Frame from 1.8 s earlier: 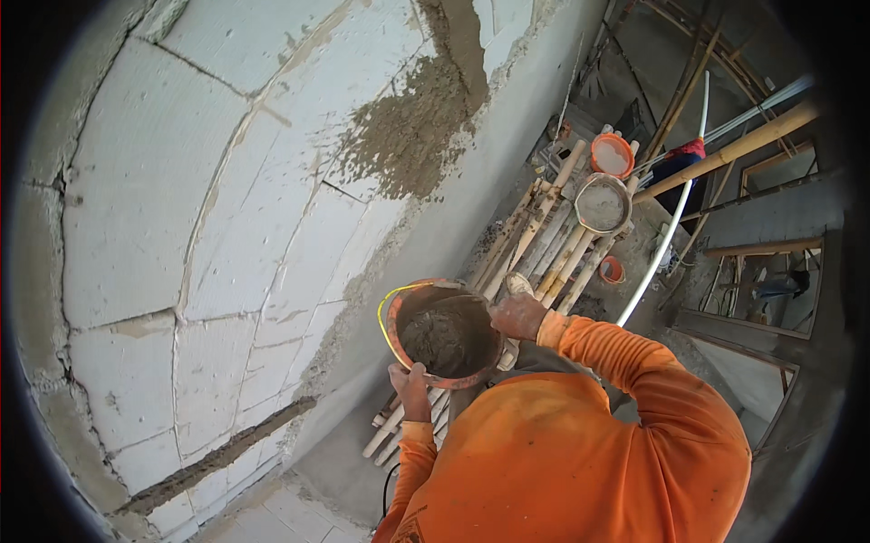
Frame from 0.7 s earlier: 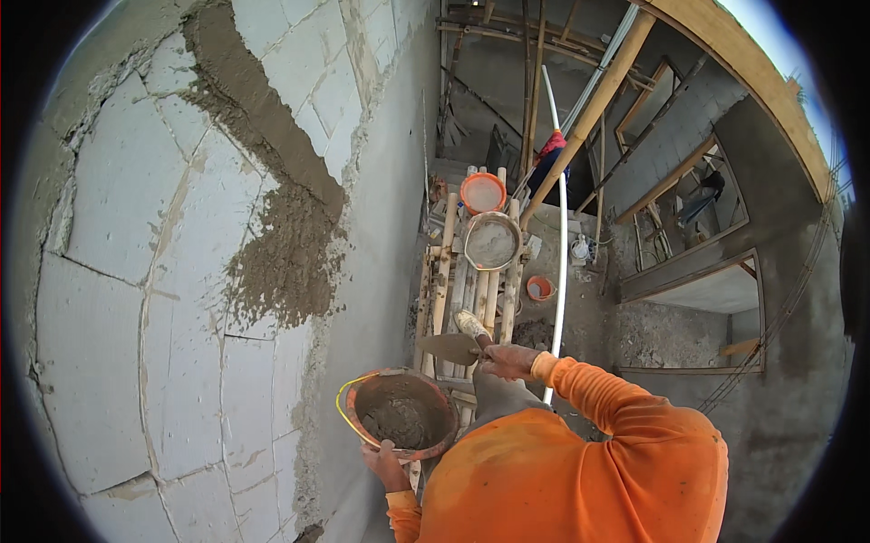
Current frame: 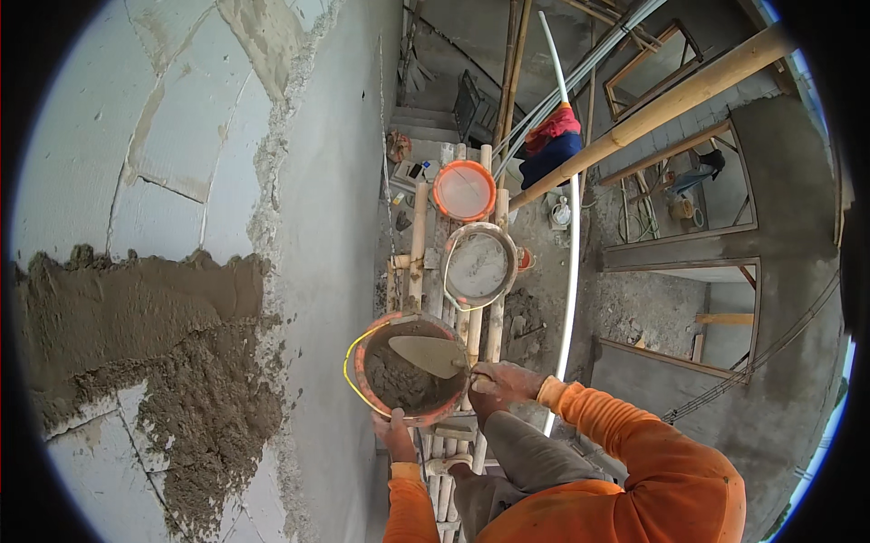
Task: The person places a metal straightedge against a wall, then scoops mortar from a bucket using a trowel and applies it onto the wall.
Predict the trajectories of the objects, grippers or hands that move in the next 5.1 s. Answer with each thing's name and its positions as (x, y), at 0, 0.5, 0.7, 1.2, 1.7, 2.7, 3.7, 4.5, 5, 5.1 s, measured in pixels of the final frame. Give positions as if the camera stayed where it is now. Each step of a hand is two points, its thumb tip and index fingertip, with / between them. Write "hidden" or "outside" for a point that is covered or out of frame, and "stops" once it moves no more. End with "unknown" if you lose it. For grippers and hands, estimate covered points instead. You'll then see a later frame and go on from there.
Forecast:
orange mortar bucket with yellow handle: (411, 368) (394, 314) (387, 285) (396, 217) (402, 214) (402, 500) outside outside outside outside
steel trowel with wooden handle: (439, 358) (491, 211) (486, 201) (474, 199) (478, 200) (408, 478) outside outside outside outside
left hand: (399, 413)/(388, 402) (379, 342)/(370, 336) (370, 309)/(361, 305) (378, 228)/(369, 225) (383, 216)/(375, 213) (398, 523)/(387, 520) outside outside outside outside
right hand: (479, 385)/(478, 376) (503, 231)/(510, 228) (502, 218)/(508, 215) (493, 212)/(495, 210) (493, 209)/(496, 207) (439, 477)/(441, 471) outside outside outside outside

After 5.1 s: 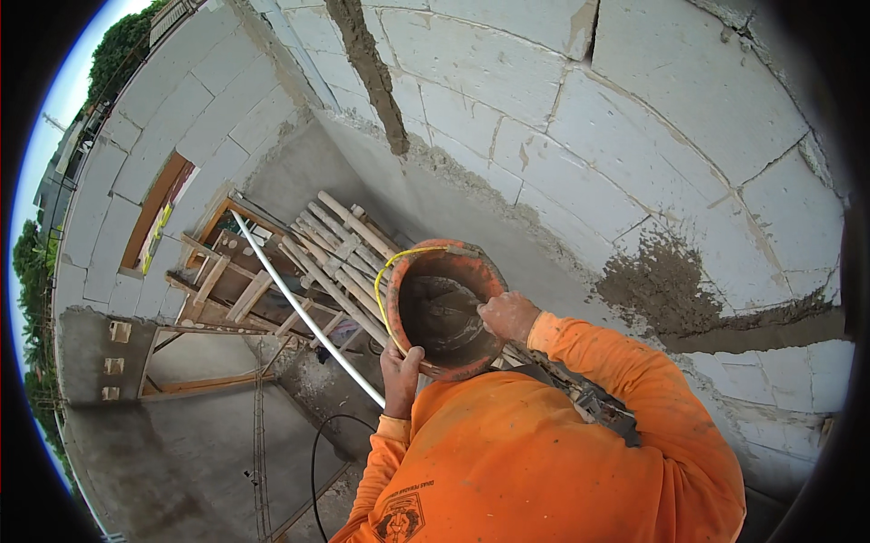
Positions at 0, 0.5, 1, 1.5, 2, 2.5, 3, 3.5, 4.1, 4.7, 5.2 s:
orange mortar bucket with yellow handle: (447, 310) (429, 311) (433, 308) (429, 307) (445, 308) (451, 309) (454, 307) (453, 312) (448, 318) (433, 320) (420, 312)
steel trowel with wooden handle: (468, 310) (440, 335) (438, 290) (439, 329) (451, 304) (472, 287) (465, 327) (475, 288) (457, 335) (462, 338) (585, 148)
left hand: (417, 348)/(414, 345) (411, 352)/(410, 356) (422, 341)/(418, 340) (413, 344)/(410, 351) (413, 346)/(410, 350) (416, 341)/(412, 347) (426, 338)/(422, 344) (420, 345)/(415, 351) (415, 352)/(412, 357) (395, 347)/(392, 349) (393, 336)/(388, 336)
right hand: (490, 318)/(493, 314) (467, 337)/(473, 329) (465, 288)/(470, 283) (465, 335)/(470, 331) (476, 313)/(475, 308) (497, 304)/(501, 302) (492, 344)/(499, 340) (495, 306)/(497, 294) (499, 340)/(499, 340) (509, 343)/(509, 335) (654, 191)/(651, 184)

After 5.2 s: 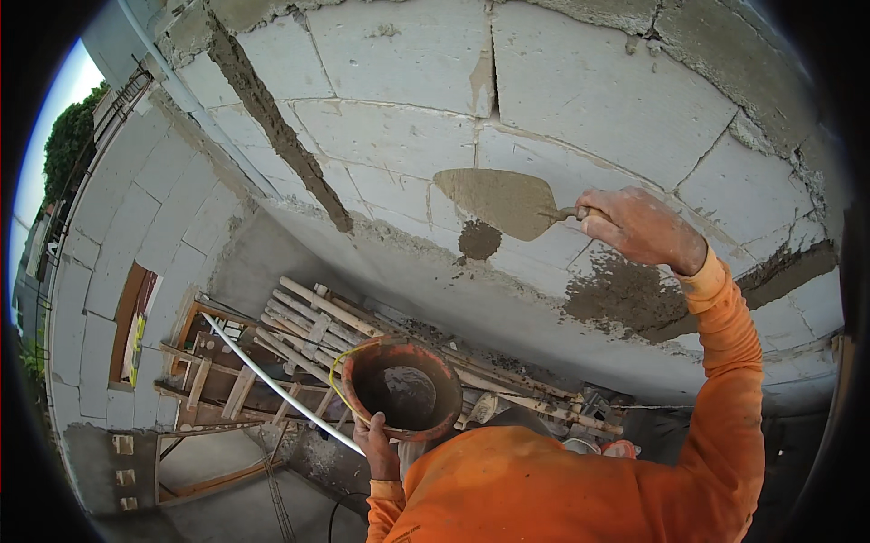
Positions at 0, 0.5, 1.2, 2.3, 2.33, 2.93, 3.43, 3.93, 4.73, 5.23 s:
orange mortar bucket with yellow handle: (400, 388) (453, 348) (418, 373) (425, 321) (429, 323) (432, 357) (405, 373) (489, 351) (415, 373) (411, 372)
steel trowel with wooden handle: (510, 205) (466, 354) (444, 383) (438, 344) (440, 345) (458, 369) (544, 241) (494, 359) (481, 384) (583, 194)
left hand: (380, 415)/(377, 416) (425, 361)/(420, 368) (385, 393)/(381, 396) (399, 328)/(389, 337) (405, 328)/(396, 336) (395, 372)/(391, 375) (380, 383)/(377, 385) (458, 356)/(449, 365) (380, 391)/(375, 396) (379, 379)/(375, 382)
right hand: (586, 228)/(584, 219) (495, 361)/(496, 349) (491, 378)/(488, 373) (464, 358)/(472, 352) (467, 364)/(475, 359) (504, 371)/(502, 363) (608, 274)/(604, 263) (522, 375)/(528, 366) (537, 378)/(532, 383) (671, 231)/(668, 231)

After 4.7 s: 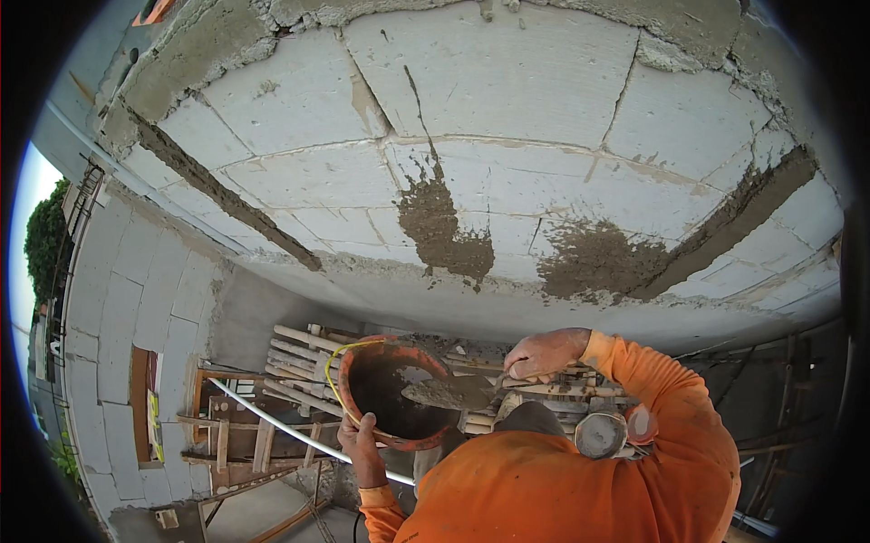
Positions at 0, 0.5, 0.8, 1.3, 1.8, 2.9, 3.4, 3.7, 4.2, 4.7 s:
orange mortar bucket with yellow handle: (398, 394) (395, 393) (446, 361) (487, 364) (436, 396) (499, 355) (465, 375) (446, 386) (476, 354) (495, 349)
steel trowel with wooden handle: (462, 391) (489, 185) (486, 342) (482, 378) (498, 382) (498, 367) (501, 381) (544, 289) (517, 312) (495, 354)
left hand: (369, 417)/(366, 423) (367, 406)/(364, 410) (417, 373)/(408, 386) (448, 371)/(433, 385) (405, 414)/(398, 413) (463, 355)/(453, 361) (428, 396)/(421, 392) (416, 405)/(408, 399) (440, 370)/(431, 368) (455, 354)/(446, 357)
right hand: (516, 373)/(515, 378) (597, 194)/(598, 194) (521, 348)/(526, 339) (526, 384)/(525, 376) (536, 364)/(539, 370) (536, 374)/(536, 367) (545, 374)/(540, 369) (577, 302)/(583, 312) (548, 331)/(553, 319) (536, 359)/(534, 353)

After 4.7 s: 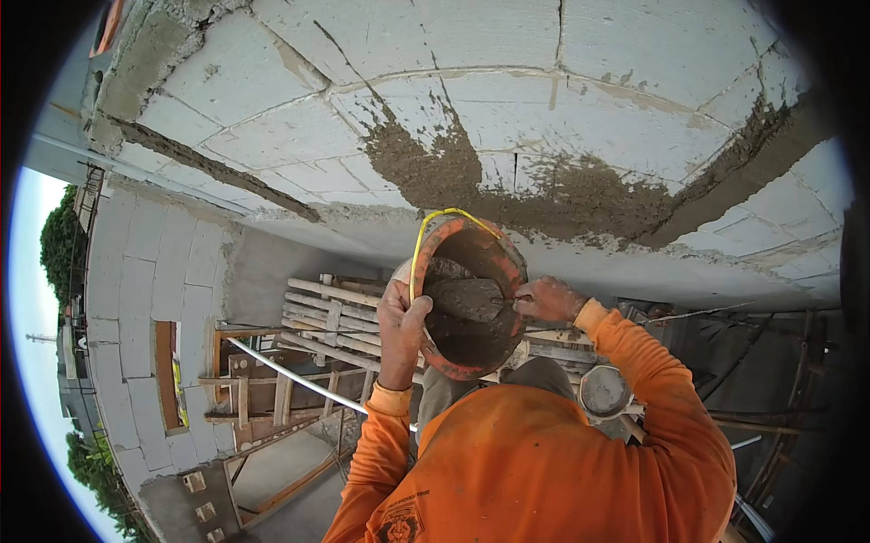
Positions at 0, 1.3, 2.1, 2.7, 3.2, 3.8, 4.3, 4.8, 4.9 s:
orange mortar bucket with yellow handle: (464, 296) (458, 298) (442, 314) (435, 317) (457, 288) (354, 279) (289, 271) (288, 283) (293, 291)
steel trowel with wooden handle: (477, 300) (492, 249) (488, 328) (560, 166) (472, 300) (391, 296) (322, 249) (323, 294) (325, 300)
left hand: (421, 300)/(411, 303) (422, 306)/(410, 310) (397, 330)/(386, 332) (392, 320)/(382, 328) (420, 277)/(412, 295) (330, 272)/(323, 289) (273, 266)/(266, 277) (260, 287)/(257, 301) (262, 298)/(259, 311)
right hand: (520, 307)/(520, 300) (533, 265)/(537, 257) (542, 318)/(541, 315) (646, 191)/(646, 182) (512, 306)/(518, 299) (417, 306)/(424, 304) (343, 266)/(348, 263) (352, 300)/(362, 293) (353, 302)/(361, 297)

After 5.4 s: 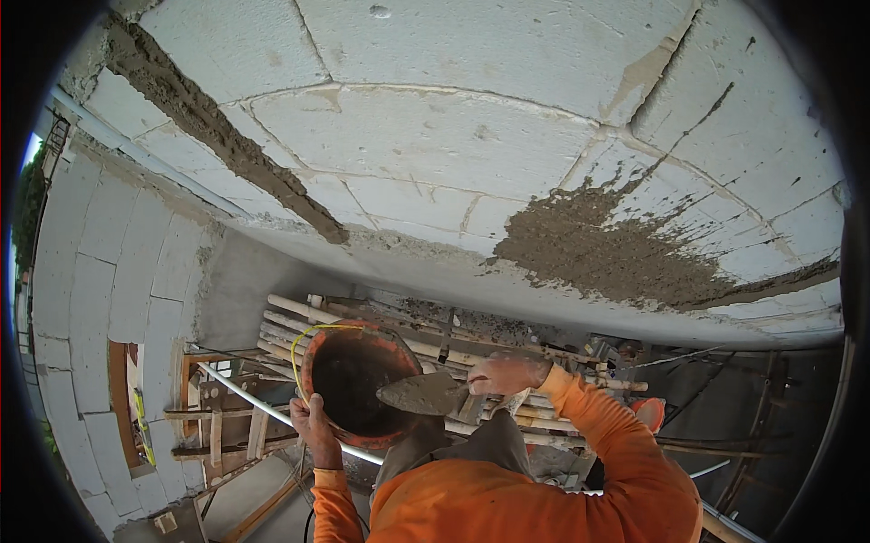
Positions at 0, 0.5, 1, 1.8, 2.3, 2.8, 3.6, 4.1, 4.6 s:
orange mortar bucket with yellow handle: (362, 384) (364, 375) (429, 362) (351, 387) (383, 378) (447, 368) (359, 391) (391, 377) (488, 369)
steel trowel with wooden handle: (431, 394) (495, 264) (451, 353) (464, 374) (494, 281) (466, 361) (498, 292) (494, 324) (486, 364)
left hand: (314, 395)/(311, 409) (328, 375)/(323, 387) (400, 345)/(387, 356) (311, 394)/(305, 409) (341, 371)/(333, 382) (431, 345)/(412, 360) (317, 393)/(310, 407) (348, 365)/(339, 377) (460, 346)/(440, 358)
right hand: (477, 385)/(477, 382) (592, 295)/(597, 283) (487, 362)/(494, 350) (500, 362)/(504, 373) (579, 299)/(593, 287) (503, 368)/(510, 359) (572, 286)/(570, 314) (560, 341)/(569, 324) (526, 375)/(531, 366)

